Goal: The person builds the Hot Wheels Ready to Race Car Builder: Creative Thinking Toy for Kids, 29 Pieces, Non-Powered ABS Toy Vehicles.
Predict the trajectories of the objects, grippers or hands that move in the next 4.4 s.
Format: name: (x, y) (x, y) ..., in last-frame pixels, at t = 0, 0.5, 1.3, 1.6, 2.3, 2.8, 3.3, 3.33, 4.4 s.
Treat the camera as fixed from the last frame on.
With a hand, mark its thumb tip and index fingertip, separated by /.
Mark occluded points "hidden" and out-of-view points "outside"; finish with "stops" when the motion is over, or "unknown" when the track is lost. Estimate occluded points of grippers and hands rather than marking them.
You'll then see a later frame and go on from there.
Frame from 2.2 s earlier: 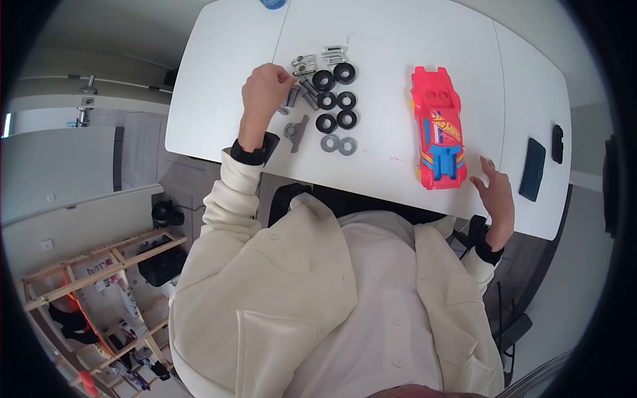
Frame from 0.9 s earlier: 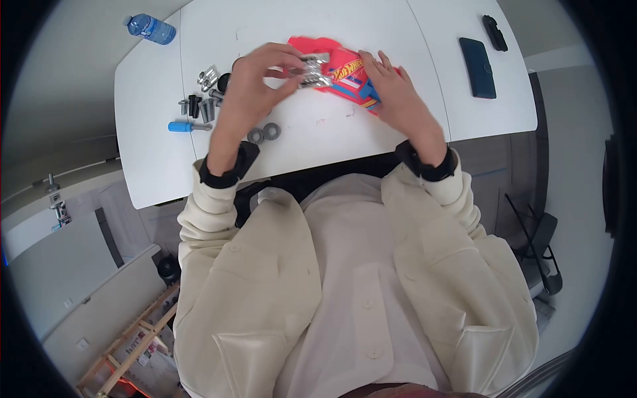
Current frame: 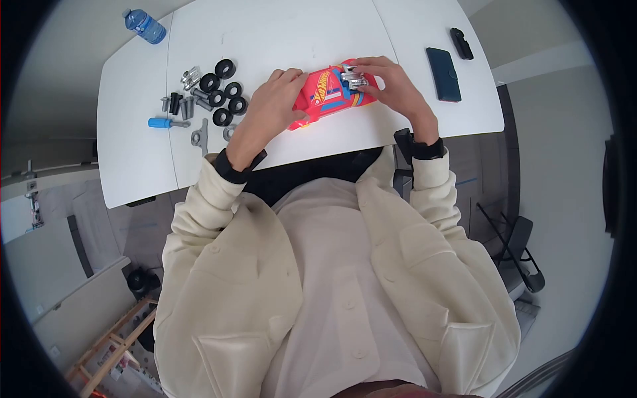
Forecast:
chrome engine piece with pipes: (354, 78) (347, 76) (324, 88) (330, 89) (350, 79) (344, 77) (349, 84) (351, 84) (355, 87)
left hand: (304, 115)/(306, 74) (303, 112)/(307, 72) (321, 102)/(326, 72) (324, 103)/(328, 70) (296, 110)/(305, 69) (293, 107)/(305, 68) (290, 98)/(300, 68) (291, 99)/(300, 69) (299, 101)/(315, 65)
right hand: (362, 86)/(355, 66) (355, 86)/(350, 65) (334, 99)/(326, 78) (340, 96)/(333, 77) (361, 85)/(354, 76) (355, 83)/(354, 81) (354, 93)/(353, 82) (353, 94)/(353, 83) (363, 99)/(350, 66)

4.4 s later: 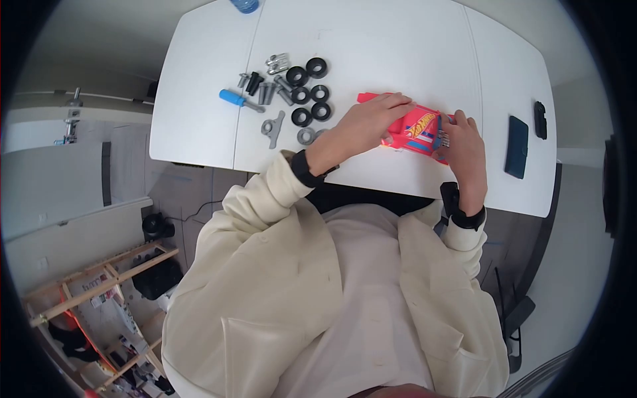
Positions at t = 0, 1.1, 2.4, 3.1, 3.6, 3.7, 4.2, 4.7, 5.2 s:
red toy car body: (410, 126) (410, 127) (408, 128) (406, 131) (406, 131) (406, 131) (405, 127) (425, 127) (428, 130)
chrome engine piece with pipes: (441, 138) (447, 137) (414, 165) (404, 163) (404, 163) (404, 163) (406, 164) (449, 155) (455, 161)
chrome engine piece with two holes: (278, 63) (274, 57) (410, 95) (410, 95) (410, 95) (410, 95) (410, 95) (413, 101) (414, 102)
wide black tire: (297, 77) (297, 77) (297, 77) (297, 75) (293, 62) stops
gray plastic screw: (283, 83) (283, 83) hidden hidden hidden hidden (289, 96) (293, 89) (292, 90)
left hand: (385, 132)/(413, 105) (279, 61)/(281, 46) (293, 77)/(289, 62) (299, 81)/(297, 63) (297, 63)/(285, 44) (295, 66)/(285, 47) (283, 100)/(294, 84) (285, 93)/(291, 85) (288, 94)/(297, 85)
right hand: (443, 152)/(443, 115) (440, 157)/(444, 111) (410, 151)/(440, 156) (429, 146)/(441, 151) (417, 143)/(417, 136) (424, 143)/(425, 137) (406, 155)/(432, 116) (449, 153)/(452, 120) (451, 153)/(456, 123)

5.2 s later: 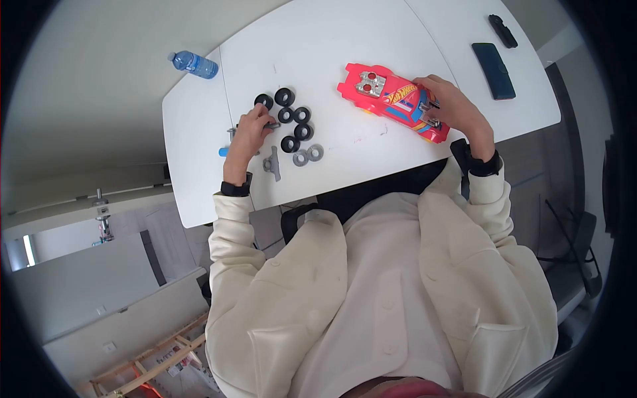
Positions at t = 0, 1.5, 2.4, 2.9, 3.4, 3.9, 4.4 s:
chrome engine piece with pipes: (432, 114) (446, 96) (441, 87) (442, 88) (441, 90) (434, 100) (439, 97)
chrome engine piece with two holes: (371, 84) (375, 87) (376, 98) stops
gray plastic screw: (273, 125) (367, 67) (374, 87) (370, 87) (367, 87) hidden hidden
gray plastic screw: hidden (412, 89) (410, 86) (410, 87) (410, 85) (391, 92) (362, 90)
left hand: (270, 130)/(273, 119) (373, 69)/(367, 60) (379, 89)/(382, 69) (372, 89)/(384, 86) (371, 88)/(367, 84) (387, 100)/(381, 81) (362, 95)/(362, 82)
right hand: (428, 109)/(416, 80) (398, 105)/(410, 79) (402, 106)/(402, 74) (402, 106)/(401, 74) (403, 106)/(400, 73) (392, 117)/(391, 84) (391, 105)/(396, 64)

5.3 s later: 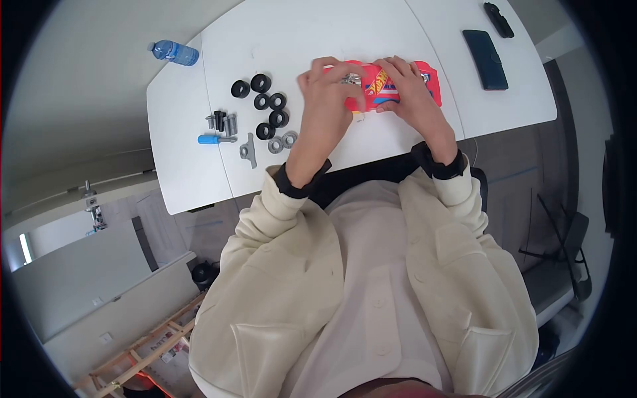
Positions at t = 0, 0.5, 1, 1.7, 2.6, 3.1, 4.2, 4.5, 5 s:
red toy car body: (378, 85) (378, 85) (375, 86) (375, 83) (359, 79) (360, 98) stops
chrome engine piece with pipes: (425, 78) hidden hidden hidden hidden (379, 129) stops
chrome engine piece with two holes: (349, 79) hidden hidden hidden (339, 65) stops
wide black tire: (240, 89) (240, 89) (240, 89) (240, 89) (242, 88) (245, 77) (399, 65) (390, 71) (383, 75)
wide black tire: (261, 83) (261, 83) (261, 83) (261, 83) (261, 83) (261, 83) (306, 90) (313, 92) (319, 85)
left hand: (366, 91)/(358, 87) (356, 91)/(350, 92) (341, 97)/(338, 90) (342, 93)/(340, 90) (245, 97)/(238, 77) (253, 80)/(240, 60) (305, 97)/(300, 75) (313, 102)/(308, 82) (322, 92)/(317, 76)
right hand: (380, 108)/(375, 61) (380, 107)/(373, 61) (379, 106)/(370, 61) (380, 105)/(373, 63) (364, 100)/(373, 56) (376, 109)/(375, 65) (392, 75)/(387, 48) (383, 83)/(379, 59) (380, 87)/(368, 65)

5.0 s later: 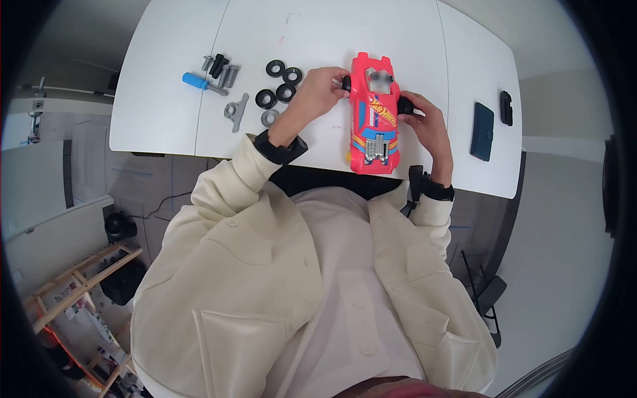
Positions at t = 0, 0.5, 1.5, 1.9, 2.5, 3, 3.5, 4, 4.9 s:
narrow black tire: (276, 68) (276, 68) (276, 68) (276, 68) hidden hidden (226, 48) (271, 59) (373, 100)
narrow black tire: (292, 76) (292, 76) (292, 76) (292, 76) (292, 76) (292, 76) (292, 76) (238, 96) (418, 112)
left hand: (348, 91)/(350, 75) (371, 106)/(358, 77) (304, 73)/(296, 58) (207, 76)/(203, 73) (292, 70)/(294, 57) (288, 64)/(288, 49) (222, 41)/(237, 38) (233, 86)/(231, 75) (370, 109)/(399, 86)
right hand: (400, 114)/(400, 91) (400, 109)/(404, 83) (416, 104)/(422, 78) (428, 132)/(431, 111) (420, 135)/(425, 117) (425, 133)/(426, 118) (423, 138)/(421, 123) (422, 138)/(422, 124) (419, 115)/(421, 99)

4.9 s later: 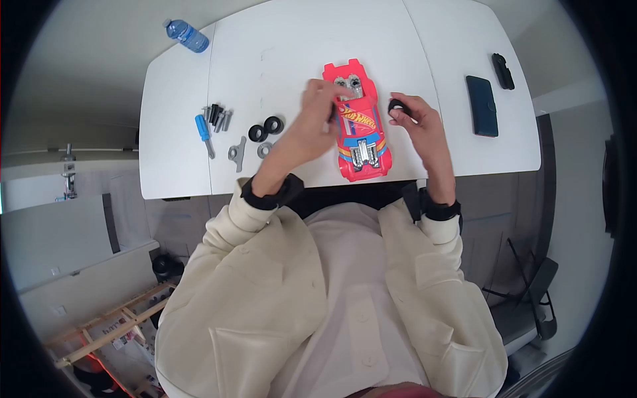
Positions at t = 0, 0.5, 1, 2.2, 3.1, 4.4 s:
narrow black tire: (332, 111) (313, 102) (324, 99) stops
narrow black tire: (398, 107) (394, 90) (381, 91) hidden hidden hidden
left hand: (336, 121)/(353, 90) (321, 107)/(315, 88) (325, 109)/(327, 84) (322, 107)/(323, 86) (220, 123)/(221, 120) (222, 119)/(214, 116)
right hand: (391, 111)/(390, 94) (388, 94)/(389, 78) (383, 97)/(378, 78) (383, 98)/(380, 85) (400, 91)/(396, 78) (416, 96)/(414, 86)

